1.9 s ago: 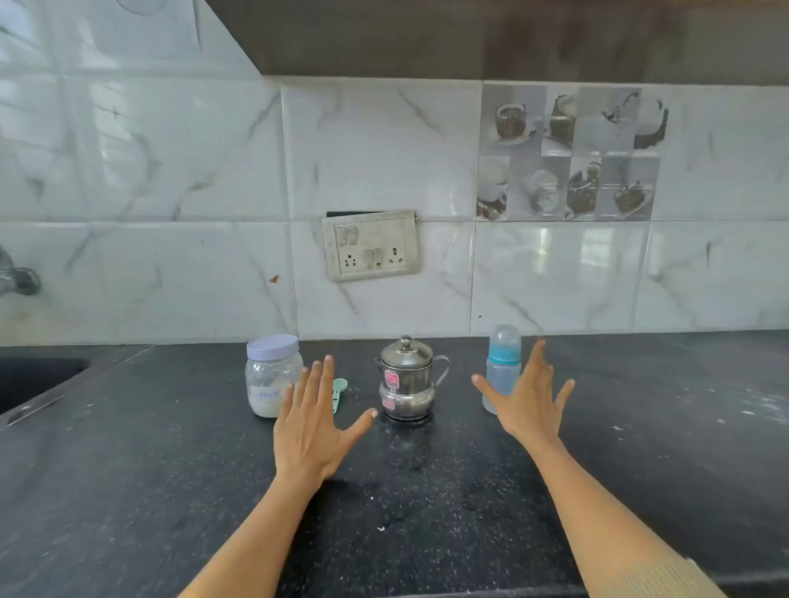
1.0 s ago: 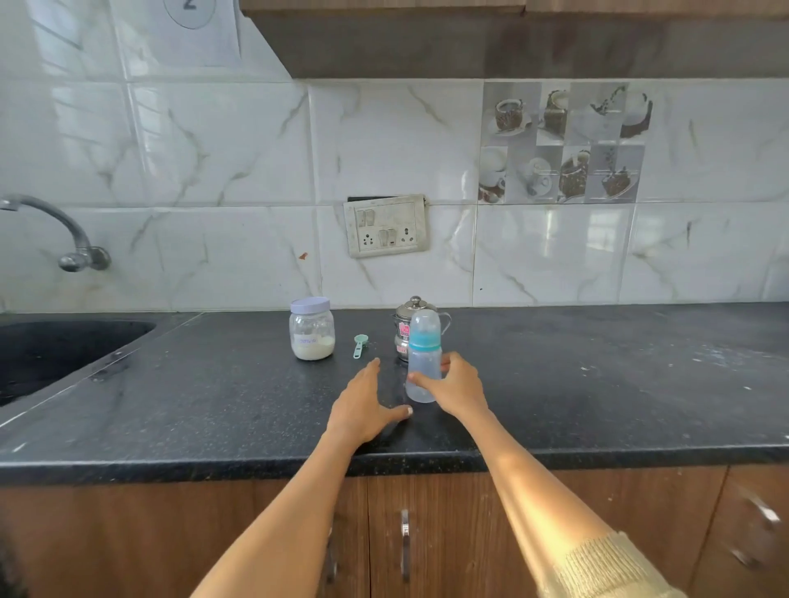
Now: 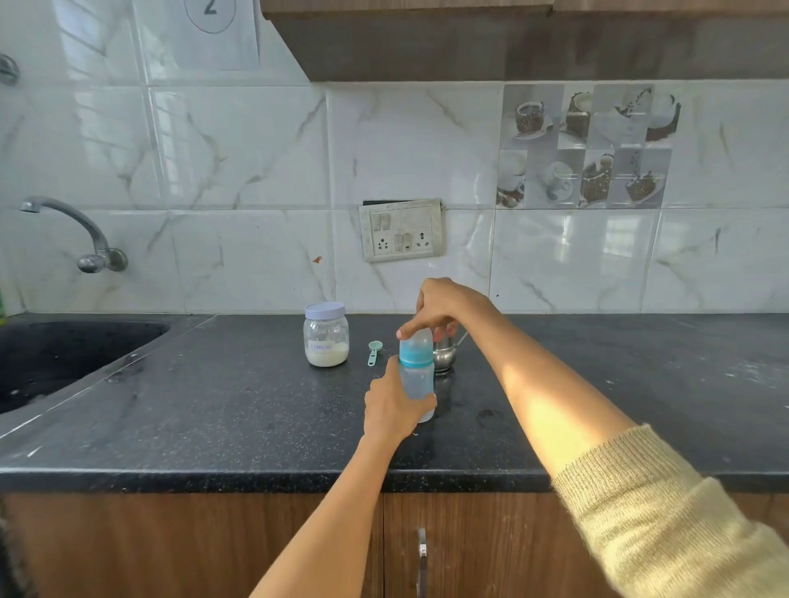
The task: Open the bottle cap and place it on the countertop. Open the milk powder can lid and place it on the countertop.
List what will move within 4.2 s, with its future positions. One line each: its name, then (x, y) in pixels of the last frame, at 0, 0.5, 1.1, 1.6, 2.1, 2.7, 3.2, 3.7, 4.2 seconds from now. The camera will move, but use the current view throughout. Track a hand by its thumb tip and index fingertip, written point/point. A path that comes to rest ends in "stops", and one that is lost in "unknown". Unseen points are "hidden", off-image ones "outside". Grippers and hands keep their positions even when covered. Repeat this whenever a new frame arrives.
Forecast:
clear baby bottle: (418, 388) (417, 387) (415, 389) (416, 388) (416, 383) (417, 382) (415, 383) (403, 398) (403, 398)
blue and clear bottle cap: (415, 348) (415, 348) (412, 345) (416, 346) (420, 327) (494, 378) (491, 399) (487, 390) (487, 390)
left hand: (436, 396)/(404, 364) (435, 393)/(404, 360) (432, 394)/(405, 356) (432, 393)/(400, 353) (429, 395)/(401, 354) (431, 397)/(404, 375) (429, 398)/(404, 375) (379, 361)/(330, 342) (339, 368)/(274, 348)
right hand: (399, 339)/(426, 329) (398, 337)/(417, 333) (415, 363)/(389, 357) (399, 349)/(388, 343) (431, 338)/(403, 335) (499, 390)/(476, 370) (498, 414)/(472, 393) (435, 346)/(414, 323) (326, 323)/(327, 292)

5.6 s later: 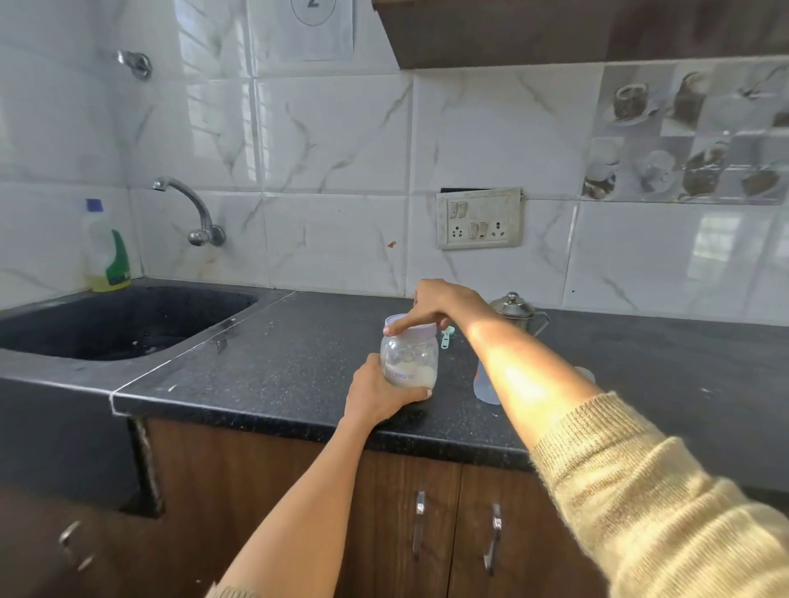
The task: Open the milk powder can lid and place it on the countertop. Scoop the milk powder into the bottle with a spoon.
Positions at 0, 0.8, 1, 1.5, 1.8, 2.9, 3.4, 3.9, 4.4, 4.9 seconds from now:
lavender jar lid: (411, 327) (409, 326) (414, 325) (414, 324) (408, 304) hidden hidden hidden hidden hidden
small mint green scoop: (446, 337) (446, 337) (446, 337) (446, 337) (446, 337) hidden hidden hidden hidden (435, 301)
right hand: (388, 329)/(428, 311) (368, 331)/(397, 311) (391, 337)/(411, 322) (393, 334)/(394, 318) (421, 321)/(383, 302) (424, 336)/(423, 338) (425, 341)/(423, 346) (433, 323)/(443, 325) (446, 338)/(450, 334) (451, 314)/(452, 312)

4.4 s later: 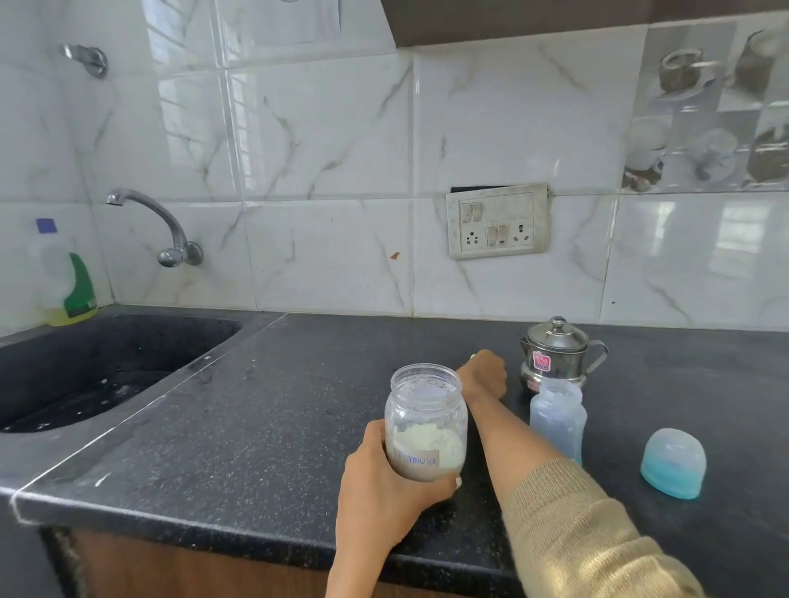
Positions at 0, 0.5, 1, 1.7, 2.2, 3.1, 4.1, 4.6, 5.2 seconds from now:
clear baby bottle: (558, 420) (558, 420) (558, 420) (558, 420) (558, 420) (558, 420) (561, 435) (566, 438) (569, 441)
small mint green scoop: hidden (458, 334) (453, 372) (431, 385) (416, 394) (471, 364) (591, 382) (591, 384) (589, 399)
left hand: (459, 483)/(408, 429) (460, 490)/(407, 440) (464, 490)/(405, 437) (463, 486)/(406, 433) (462, 486)/(405, 435) (483, 468)/(345, 395) (588, 453)/(508, 415) (587, 446)/(537, 416) (585, 445)/(544, 418)
right hand: (471, 377)/(476, 369) (481, 350)/(481, 346) (466, 359)/(463, 347) (416, 398)/(418, 381) (428, 364)/(429, 368) (512, 362)/(519, 362) (629, 380)/(638, 379) (621, 375)/(610, 356) (644, 380)/(599, 370)

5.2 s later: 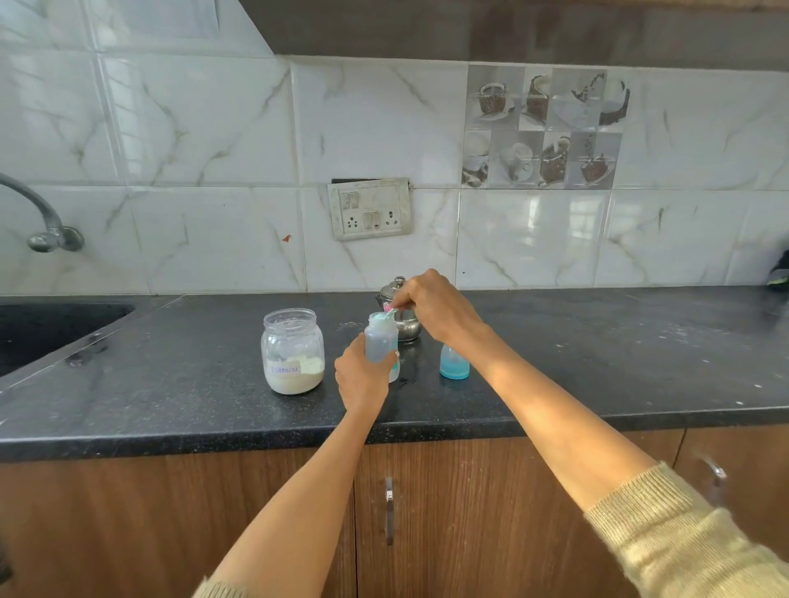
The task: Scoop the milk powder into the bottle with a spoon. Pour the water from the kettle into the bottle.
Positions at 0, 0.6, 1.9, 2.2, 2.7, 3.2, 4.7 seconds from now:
small mint green scoop: (386, 313) (396, 314) (286, 309) (308, 320) (307, 341) (306, 363) (306, 363)
small steel kettle: (399, 312) (399, 312) (399, 312) (399, 312) (399, 312) (399, 312) (416, 277)
left hand: (395, 349)/(374, 338) (397, 350)/(373, 338) (317, 350)/(250, 335) (316, 351)/(253, 335) (349, 320)/(265, 295) (412, 326)/(339, 305) (398, 356)/(377, 342)
right hand: (417, 299)/(397, 298) (418, 308)/(423, 309) (314, 297)/(320, 297) (318, 298)/(323, 299) (344, 289)/(352, 290) (422, 280)/(437, 293) (440, 262)/(440, 267)

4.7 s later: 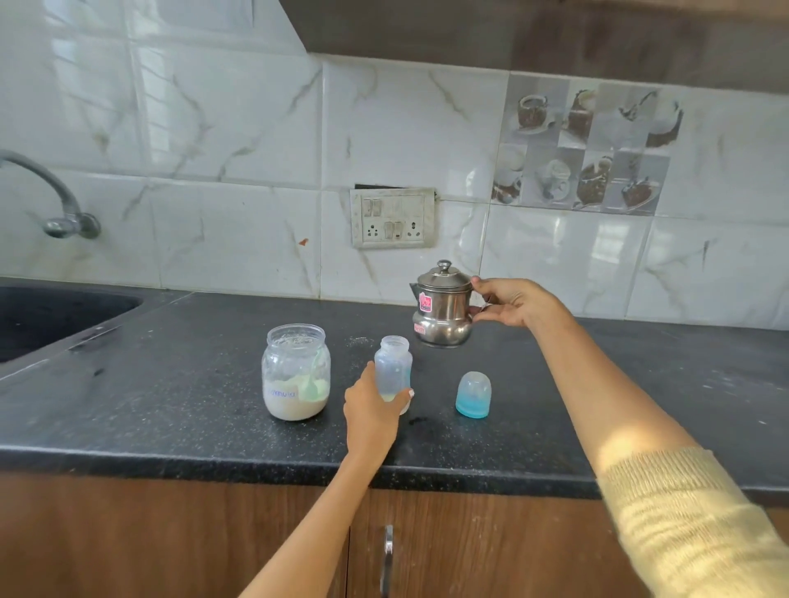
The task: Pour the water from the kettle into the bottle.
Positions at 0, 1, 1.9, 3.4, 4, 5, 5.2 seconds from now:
small steel kettle: (441, 306) (443, 343) (444, 335) (445, 329) stops
right hand: (465, 285)/(466, 290) (454, 303)/(454, 311) (443, 292)/(451, 297) (439, 288)/(443, 288) stops

